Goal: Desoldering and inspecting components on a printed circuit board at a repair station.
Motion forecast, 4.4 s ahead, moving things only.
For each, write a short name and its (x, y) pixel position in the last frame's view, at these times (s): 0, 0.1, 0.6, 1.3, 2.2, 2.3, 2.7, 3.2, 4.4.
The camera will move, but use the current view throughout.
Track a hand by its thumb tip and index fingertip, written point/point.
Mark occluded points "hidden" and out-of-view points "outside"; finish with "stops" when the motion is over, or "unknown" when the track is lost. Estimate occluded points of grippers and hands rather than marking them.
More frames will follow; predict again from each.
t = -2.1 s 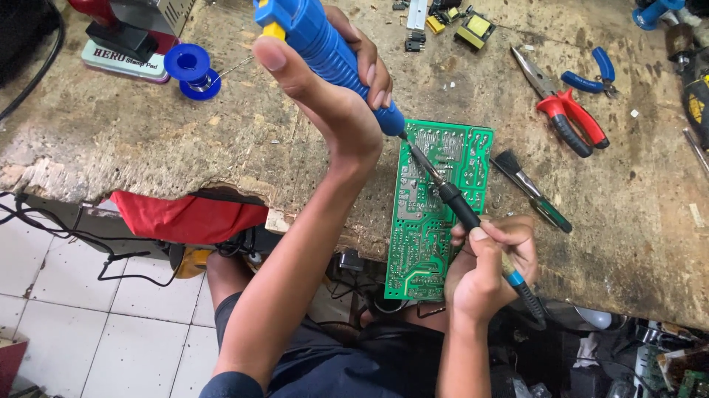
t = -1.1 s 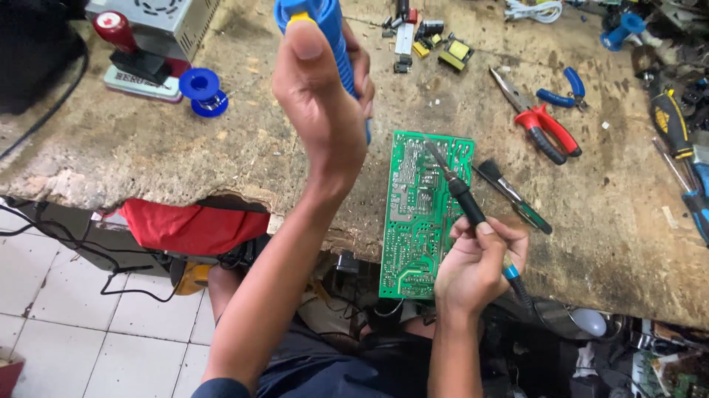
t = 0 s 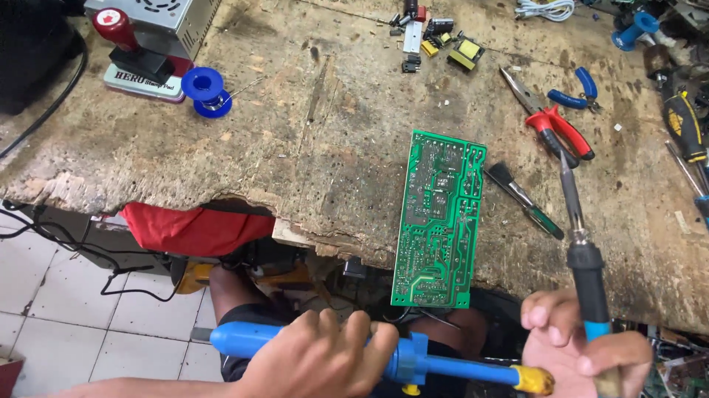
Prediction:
blue desoldering pump: (360, 354) (345, 364) (352, 327) (327, 108) (339, 121) (338, 122) (338, 123) (333, 109) (342, 65)
soldering iron: (592, 293) (572, 300) (593, 280) (494, 207) (470, 219) stops
left hand: (366, 332)/(362, 349) (346, 323)/(357, 362) (375, 321)/(373, 321) (268, 81)/(353, 115) (282, 120)/(358, 114) (282, 121)/(359, 116) (284, 123)/(359, 118) (276, 106)/(356, 104) (306, 54)/(364, 56)
right hand: (592, 372)/(583, 370) (570, 385)/(560, 379) (622, 345)/(585, 344) (501, 233)/(514, 226) (486, 242)/(493, 245) (485, 243)/(492, 244) (485, 242)/(493, 246) (486, 241)/(493, 247) (494, 244)/(498, 243)

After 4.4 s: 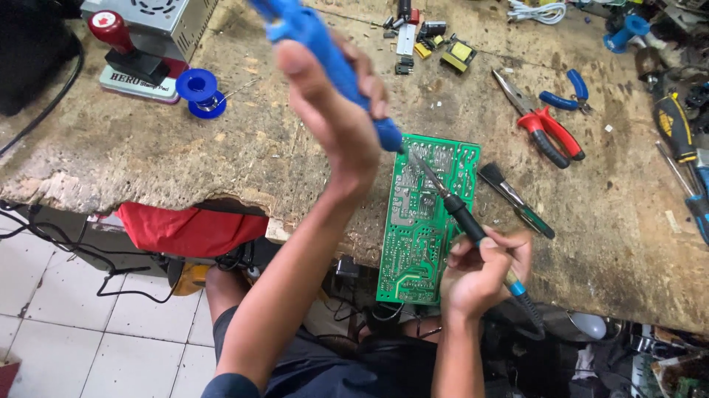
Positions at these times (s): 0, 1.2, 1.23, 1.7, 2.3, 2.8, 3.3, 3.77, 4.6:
blue desoldering pump: (336, 69) (353, 117) stops
soldering iron: (468, 224) outside outside outside outside hidden hidden hidden hidden
green and beige circuit board: (428, 220) (429, 228) (430, 228) (447, 224) (474, 216) (456, 232) (425, 212) (420, 203) (414, 195)
green-handled screwdriver: (526, 214) (526, 214) (526, 214) (526, 214) (526, 214) (526, 214) (537, 208) (571, 306) (551, 332)
left hand: (297, 60)/(356, 60) (405, 259)/(389, 252) (405, 258)/(388, 253) (421, 249)/(407, 244) (459, 219)/(456, 223) (429, 242)/(440, 241) (394, 229)/(394, 236) (456, 272)/(467, 249) (426, 231)/(466, 207)
right hand: (487, 245)/(492, 244) outside outside outside outside (601, 187)/(597, 171) (546, 219)/(546, 207) (580, 314)/(567, 293) (552, 328)/(547, 322)

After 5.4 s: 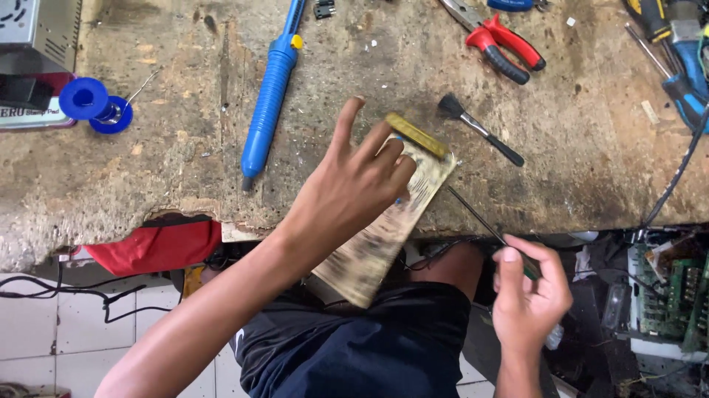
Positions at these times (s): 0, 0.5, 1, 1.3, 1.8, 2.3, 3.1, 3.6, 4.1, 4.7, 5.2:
green and beige circuit board: (384, 212) (403, 221) (395, 221) (394, 220) (394, 220) (394, 220) (388, 219) (386, 213) stops
green-handled screwdriver: (512, 251) (493, 204) (466, 194) (462, 196) (465, 190) (516, 200) (564, 72) stops
left hand: (391, 185)/(397, 156) (397, 211)/(375, 146) (377, 200)/(371, 160) (375, 201)/(369, 168) (371, 197)/(363, 166) (369, 198)/(362, 166) (374, 195)/(371, 167) (373, 190)/(372, 163) stops
right hand: (511, 249)/(510, 239) (487, 212)/(486, 199) (448, 200)/(451, 193) (435, 199)/(441, 191) (430, 199)/(436, 192) (465, 190)/(468, 180) (410, 141)/(406, 130) (406, 143)/(401, 128) (401, 136)/(401, 124) (403, 145)/(402, 131) (401, 142)/(401, 132)

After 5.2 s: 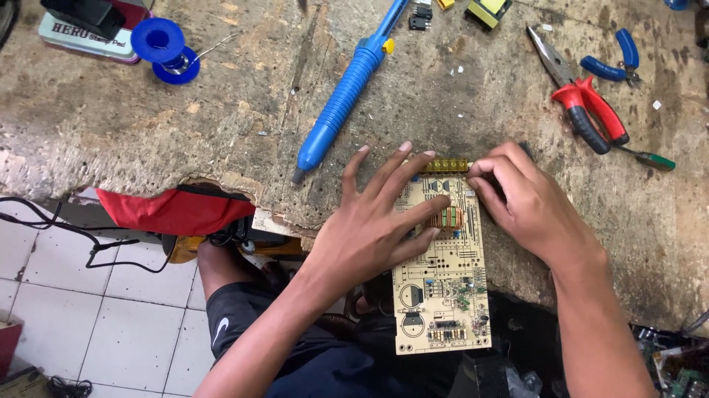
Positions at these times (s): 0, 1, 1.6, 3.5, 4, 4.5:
green and beige circuit board: (440, 256) (522, 285) (482, 258) (441, 255) (454, 244) (438, 249)
left hand: (440, 229)/(443, 202) (526, 368)/(535, 318) (413, 332)/(409, 327) (394, 317)/(399, 287) (400, 297)/(401, 291) (373, 295)/(386, 291)
right hand: (471, 185)/(473, 175) (547, 315)/(557, 302) (498, 295)/(491, 303) outside unknown

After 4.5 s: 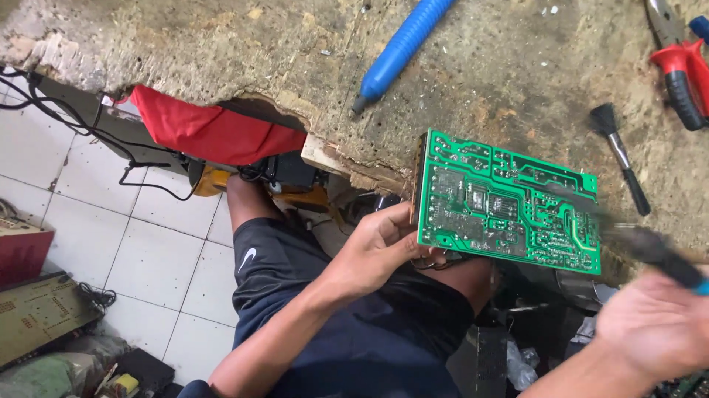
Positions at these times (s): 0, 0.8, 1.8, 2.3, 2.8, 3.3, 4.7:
soldering iron: (662, 256) (563, 281) (559, 285) (554, 282) (558, 285) (556, 284) (537, 325)
right hand: (693, 294)/(700, 288) (601, 299)/(624, 299) (599, 302)/(623, 305) (595, 300)/(619, 304) (599, 302)/(622, 304) (594, 301)/(622, 306) (562, 354)/(586, 369)

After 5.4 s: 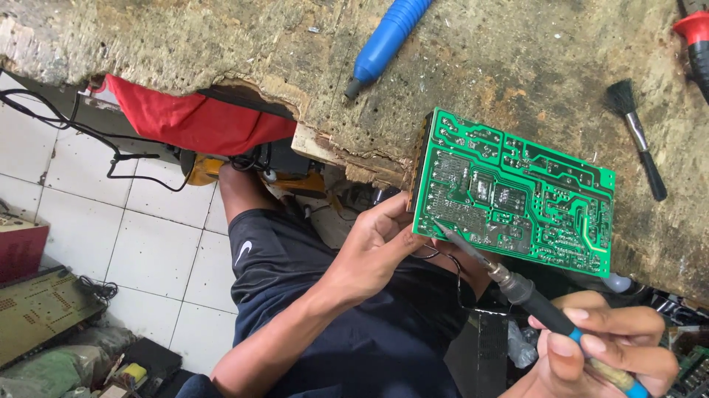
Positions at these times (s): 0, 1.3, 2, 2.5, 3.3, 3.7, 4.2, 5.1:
soldering iron: (545, 312) (537, 320) (529, 313) (534, 306) (549, 310) (554, 306) (546, 298) (557, 302)
right hand: (557, 335)/(591, 352) (563, 336)/(584, 360) (550, 335)/(579, 353) (555, 325)/(582, 339) (575, 330)/(599, 339) (578, 325)/(606, 330) (566, 311)/(595, 321) (581, 320)/(609, 324)

